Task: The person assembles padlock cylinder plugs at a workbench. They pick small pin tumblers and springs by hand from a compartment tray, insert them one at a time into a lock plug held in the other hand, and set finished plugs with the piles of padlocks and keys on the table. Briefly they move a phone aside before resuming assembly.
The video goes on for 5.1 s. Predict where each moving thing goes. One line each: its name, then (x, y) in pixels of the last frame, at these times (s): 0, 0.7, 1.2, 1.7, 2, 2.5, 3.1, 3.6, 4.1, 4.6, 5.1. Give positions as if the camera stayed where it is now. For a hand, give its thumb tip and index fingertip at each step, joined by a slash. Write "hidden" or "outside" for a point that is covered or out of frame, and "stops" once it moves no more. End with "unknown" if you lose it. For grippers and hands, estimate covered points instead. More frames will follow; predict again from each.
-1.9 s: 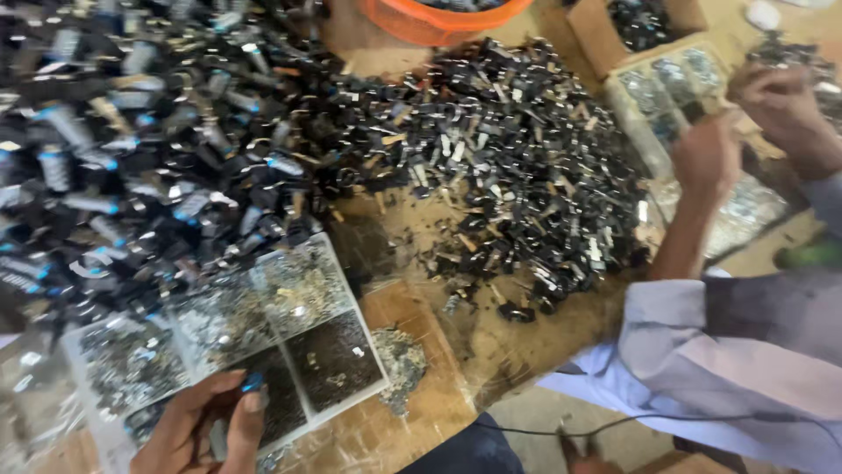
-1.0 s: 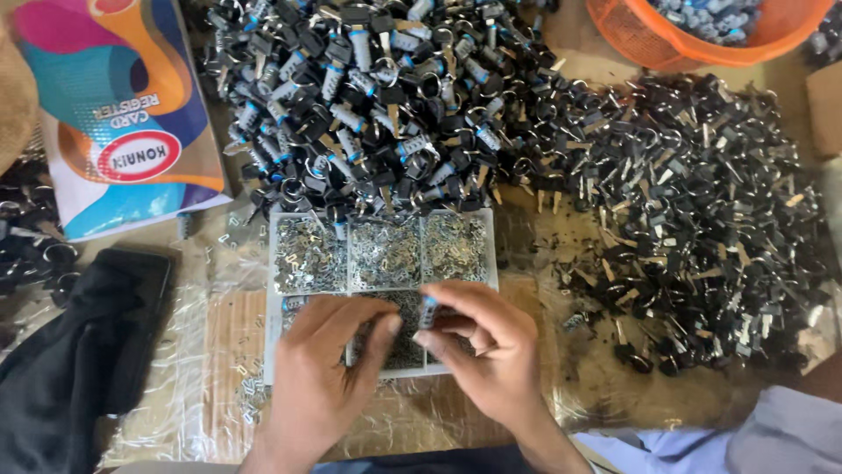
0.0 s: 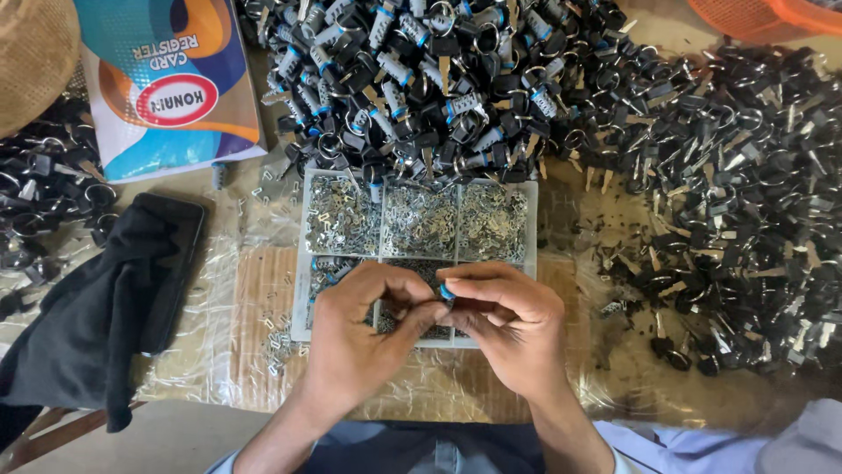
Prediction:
grey lock plug with blue cap: (446, 292) (442, 303) (431, 312) (420, 326) (422, 321) (418, 333) (417, 334) (417, 337) (420, 346) (429, 343) outside
left hand: (431, 306)/(420, 292) (415, 319)/(410, 313) (405, 325)/(402, 315) (407, 333)/(398, 318) (399, 334)/(392, 331) (400, 340)/(397, 331) (393, 340)/(388, 327) (395, 345)/(392, 336) (405, 345)/(393, 337) (402, 361)/(402, 351) (560, 383)/(557, 376)
right hand: (452, 311)/(457, 275) (436, 322)/(450, 290) (428, 329)/(438, 299) (422, 338)/(426, 318) (418, 336)/(429, 310) (420, 345)/(424, 326) (414, 347)/(425, 325) (413, 351)/(426, 332) (413, 357)/(429, 344) (424, 360)/(440, 333) outside

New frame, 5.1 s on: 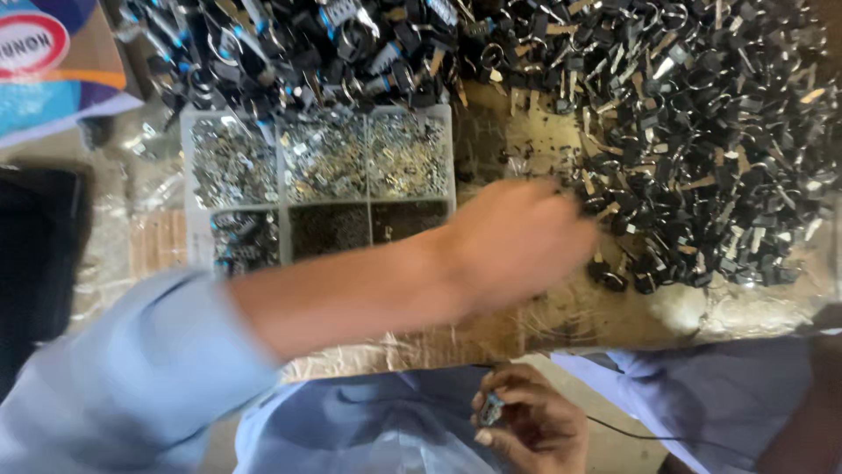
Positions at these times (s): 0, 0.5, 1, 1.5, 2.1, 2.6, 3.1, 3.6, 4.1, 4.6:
grey lock plug with blue cap: (492, 407) (514, 387) (546, 329) (488, 373) (391, 392) (393, 387) (427, 379) (470, 398) (447, 397) (434, 387)
left hand: (554, 248)/(548, 241) (419, 325)/(446, 291) (460, 361)/(468, 336) (362, 387)/(362, 364) (348, 358)/(327, 299) (320, 399)/(329, 374) (393, 401)/(402, 381) (427, 353)/(419, 300) (419, 351)/(419, 290) (372, 384)/(380, 361)
right hand: (480, 437)/(498, 399) (502, 411)/(523, 378) (538, 354)/(568, 328) (473, 400)/(500, 354) (380, 419)/(388, 376) (386, 413)/(396, 367) (417, 414)/(428, 372) (458, 413)/(476, 378) (443, 418)/(457, 383) (428, 410)/(439, 374)

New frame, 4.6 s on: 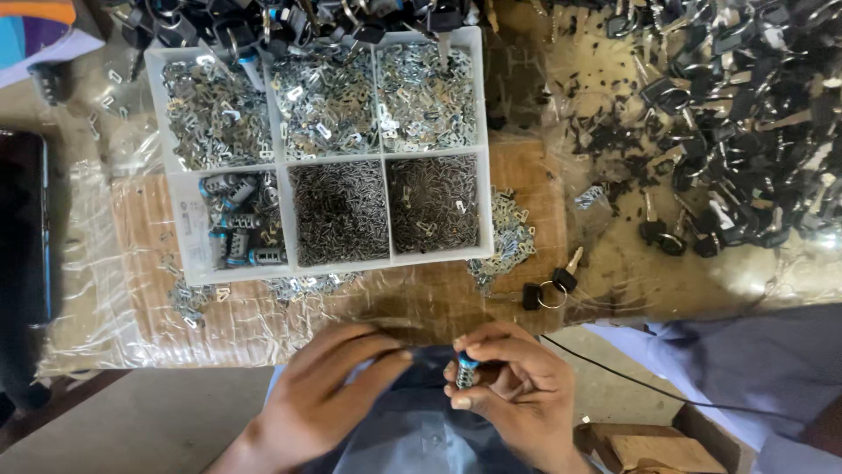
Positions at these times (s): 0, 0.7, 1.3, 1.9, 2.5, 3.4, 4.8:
grey lock plug with blue cap: (466, 370) (406, 363) (420, 382) (397, 369) (405, 359) (404, 354) (419, 360)
left hand: (395, 370)/(404, 347) (366, 366)/(358, 321) (347, 340)/(334, 286) (329, 384)/(338, 353) (365, 397)/(369, 374) (350, 366)/(342, 355) (325, 380)/(336, 361)
right hand: (459, 395)/(471, 355) (405, 393)/(409, 349) (409, 403)/(416, 358) (392, 394)/(399, 345) (401, 392)/(406, 348) (399, 384)/(408, 333) (414, 388)/(425, 337)

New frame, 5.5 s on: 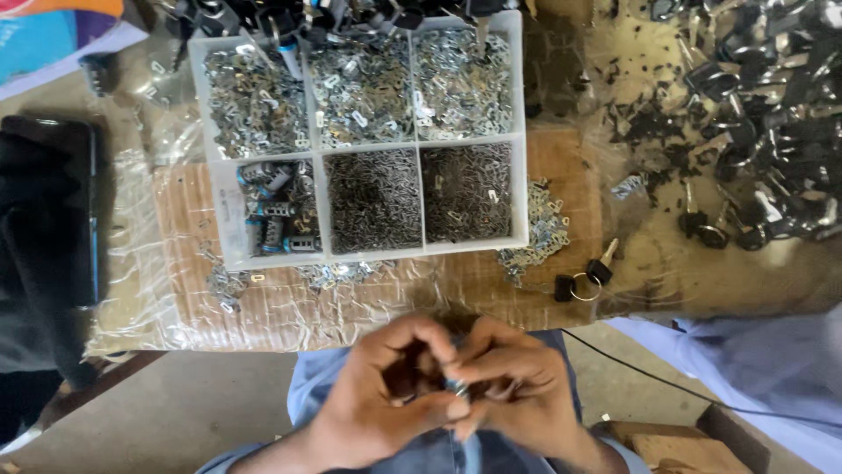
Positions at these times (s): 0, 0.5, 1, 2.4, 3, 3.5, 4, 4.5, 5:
grey lock plug with blue cap: (457, 384) (554, 365) (489, 349) hidden hidden hidden hidden hidden hidden
grey lock plug with blue cap: hidden hidden hidden hidden hidden hidden hidden (436, 160) (417, 170)
left hand: (461, 402)/(449, 359) (490, 348)/(505, 309) (397, 351)/(406, 334) (344, 437)/(356, 406) (266, 210)/(252, 182) (335, 193)/(324, 168) (360, 208)/(356, 185) (387, 196)/(376, 186) (372, 189)/(359, 168)
right hand: (465, 420)/(463, 369) (544, 388)/(561, 345) (484, 374)/(498, 326) (410, 434)/(397, 380) (397, 191)/(382, 153) (421, 181)/(388, 142) (433, 167)/(415, 133) (450, 163)/(440, 130) (420, 198)/(421, 141)

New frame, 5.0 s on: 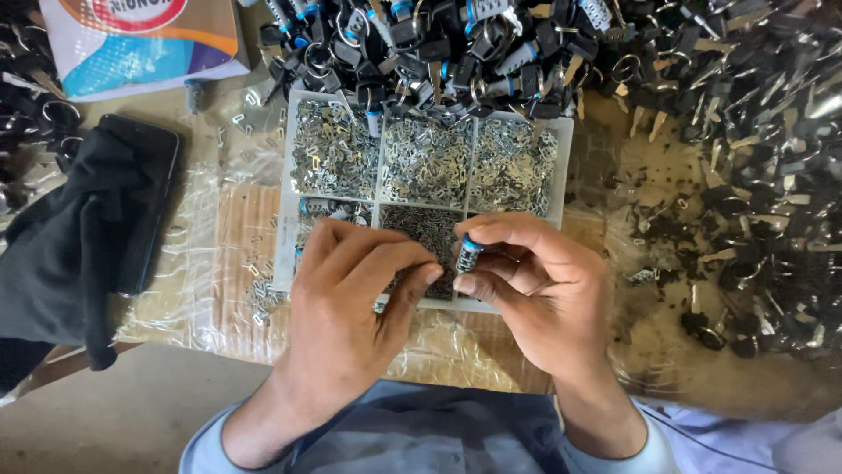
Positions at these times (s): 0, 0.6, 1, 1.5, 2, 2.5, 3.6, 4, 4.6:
left hand: (429, 269)/(425, 254) (447, 263)/(428, 255) (429, 259)/(422, 250) (438, 259)/(432, 249) (441, 250)/(420, 242) (432, 250)/(427, 233) (425, 255)/(425, 243) (439, 252)/(421, 228) (434, 252)/(419, 243)
right hand: (464, 279)/(477, 234) (463, 274)/(474, 249) (461, 268)/(476, 223) (465, 270)/(475, 242) (462, 270)/(476, 248) (463, 265)/(477, 230) (463, 261)/(477, 219) (462, 266)/(473, 235) (454, 268)/(472, 240)

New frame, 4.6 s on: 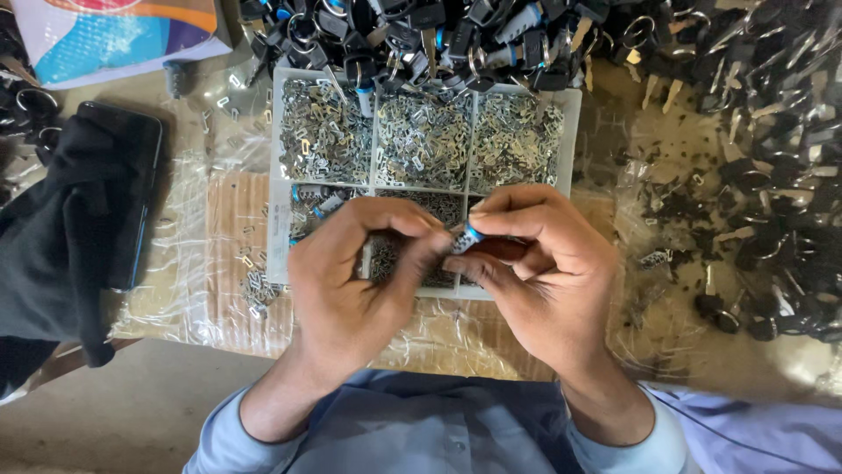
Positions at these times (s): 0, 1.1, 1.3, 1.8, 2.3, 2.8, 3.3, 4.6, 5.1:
grey lock plug with blue cap: (466, 238) (460, 244) (460, 246) (466, 221) (459, 234) (458, 239) (456, 237) (463, 233) (463, 237)
left hand: (438, 237)/(421, 227) (439, 236)/(414, 229) (438, 234)/(410, 229) (433, 241)/(428, 232) (442, 231)/(432, 236) (444, 238)/(432, 236) (444, 249)/(430, 241) (425, 249)/(418, 242) (427, 252)/(418, 238)
right hand: (461, 254)/(480, 222) (458, 259)/(473, 232) (453, 262)/(472, 235) (460, 246)/(479, 197) (463, 254)/(472, 226) (457, 259)/(470, 225) (456, 255)/(466, 224) (461, 256)/(477, 214) (465, 255)/(478, 227)

